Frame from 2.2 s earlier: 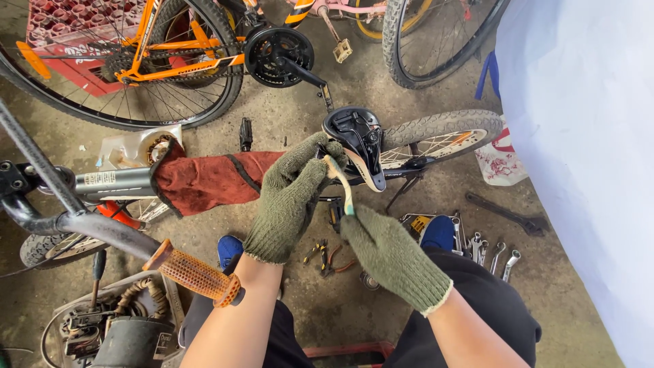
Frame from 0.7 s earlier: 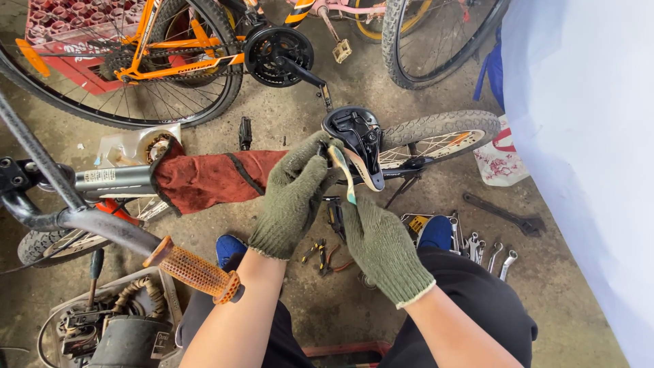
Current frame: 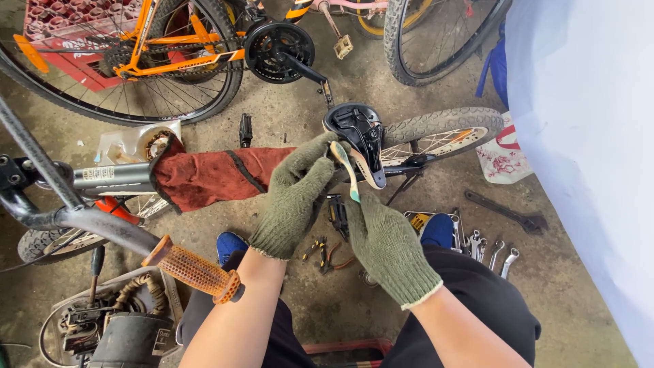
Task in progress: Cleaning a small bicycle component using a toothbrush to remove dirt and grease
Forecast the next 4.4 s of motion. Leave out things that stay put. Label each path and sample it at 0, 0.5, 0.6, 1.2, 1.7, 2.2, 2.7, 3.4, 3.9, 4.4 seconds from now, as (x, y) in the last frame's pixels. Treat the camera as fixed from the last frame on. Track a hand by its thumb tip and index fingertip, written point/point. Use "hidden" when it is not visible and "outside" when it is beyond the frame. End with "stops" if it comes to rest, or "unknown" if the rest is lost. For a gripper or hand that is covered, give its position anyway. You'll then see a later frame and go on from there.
white and teal toothbrush: (350, 173) (340, 184) (347, 183) (340, 183) (349, 170) (342, 179) (347, 173) (349, 169) (337, 186) (348, 170)
right hand: (348, 212)/(355, 198) (338, 223)/(338, 211) (345, 222)/(349, 218) (336, 223)/(336, 215) (334, 210)/(344, 200) (330, 220)/(334, 216) (338, 211)/(339, 215) (331, 206)/(335, 213) (329, 227)/(337, 219) (329, 209)/(337, 208)

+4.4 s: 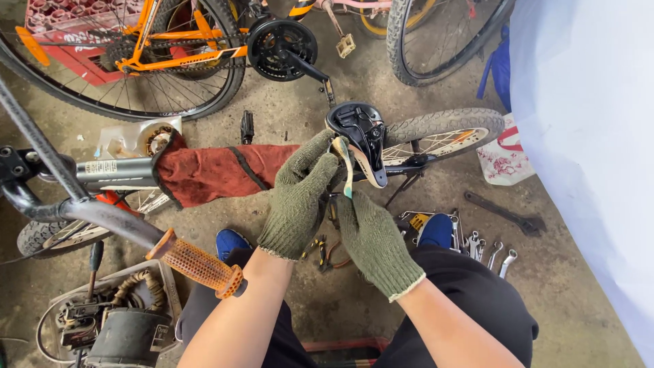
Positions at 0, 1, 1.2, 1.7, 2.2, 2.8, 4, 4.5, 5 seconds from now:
white and teal toothbrush: (348, 169) (348, 170) (343, 178) (342, 174) (347, 175) (345, 183) (343, 170) (339, 182) (348, 169)
right hand: (329, 208)/(337, 207) (339, 218)/(339, 212) (334, 223)/(331, 212) (329, 222)/(334, 202) (341, 221)/(337, 219) (329, 223)/(328, 220) (331, 213)/(338, 198) (320, 222)/(332, 209) (343, 213)/(350, 207)

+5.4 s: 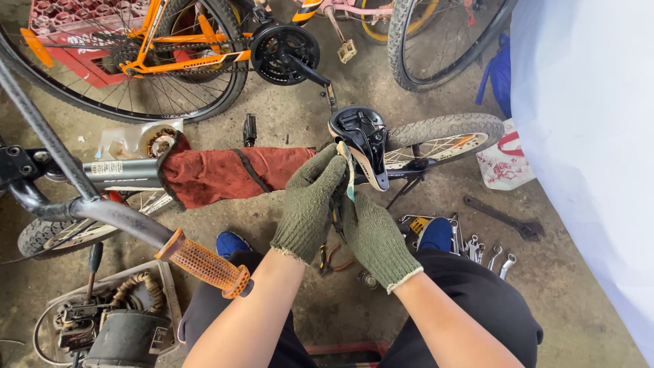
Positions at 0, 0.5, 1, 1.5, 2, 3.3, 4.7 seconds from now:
white and teal toothbrush: (350, 172) (346, 187) (348, 180) (346, 189) (349, 175) (348, 184) (354, 171)
right hand: (346, 218)/(345, 205) (344, 227)/(350, 222) (347, 222)/(353, 213) (335, 223)/(345, 224) (342, 219)/(343, 215) (350, 234)/(340, 204) (342, 214)/(340, 206)

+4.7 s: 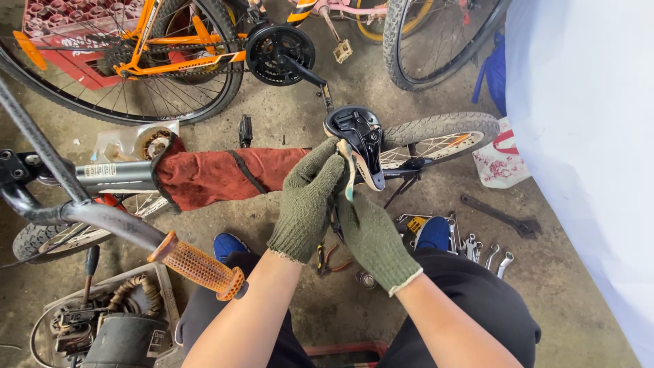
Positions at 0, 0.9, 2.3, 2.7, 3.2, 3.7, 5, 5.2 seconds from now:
white and teal toothbrush: (352, 171) (343, 187) (342, 190) (343, 189) (351, 175) (345, 186) (351, 173) (345, 190)
left hand: (335, 160)/(330, 142) (328, 159)/(325, 143) (320, 157)/(323, 136) (325, 163)/(328, 137) (329, 166)/(332, 145) (325, 158)/(327, 137) (334, 162)/(333, 139) (325, 156)/(325, 134)
right hand: (341, 214)/(339, 206) (331, 222)/(337, 219) (329, 231)/(340, 220) (336, 232)/(341, 219) (344, 216)/(346, 209) (334, 229)/(334, 216) (342, 218)/(345, 202) (329, 234)/(336, 215)

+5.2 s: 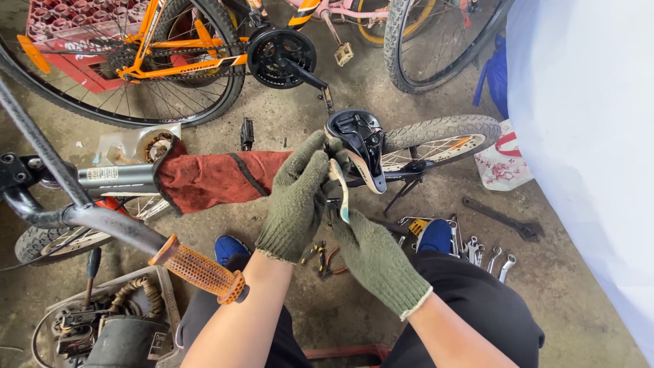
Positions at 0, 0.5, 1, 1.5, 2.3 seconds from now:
white and teal toothbrush: (344, 189) (353, 170) (344, 187) (350, 174) (362, 175)
left hand: (323, 155)/(323, 132) (333, 159)/(331, 139) (314, 151)/(320, 133) (321, 157)/(325, 136) (317, 151)/(335, 127)
right hand: (328, 233)/(335, 214) (336, 210)/(342, 202) (343, 226)/(348, 215) (345, 217)/(353, 211) (352, 217)/(355, 212)

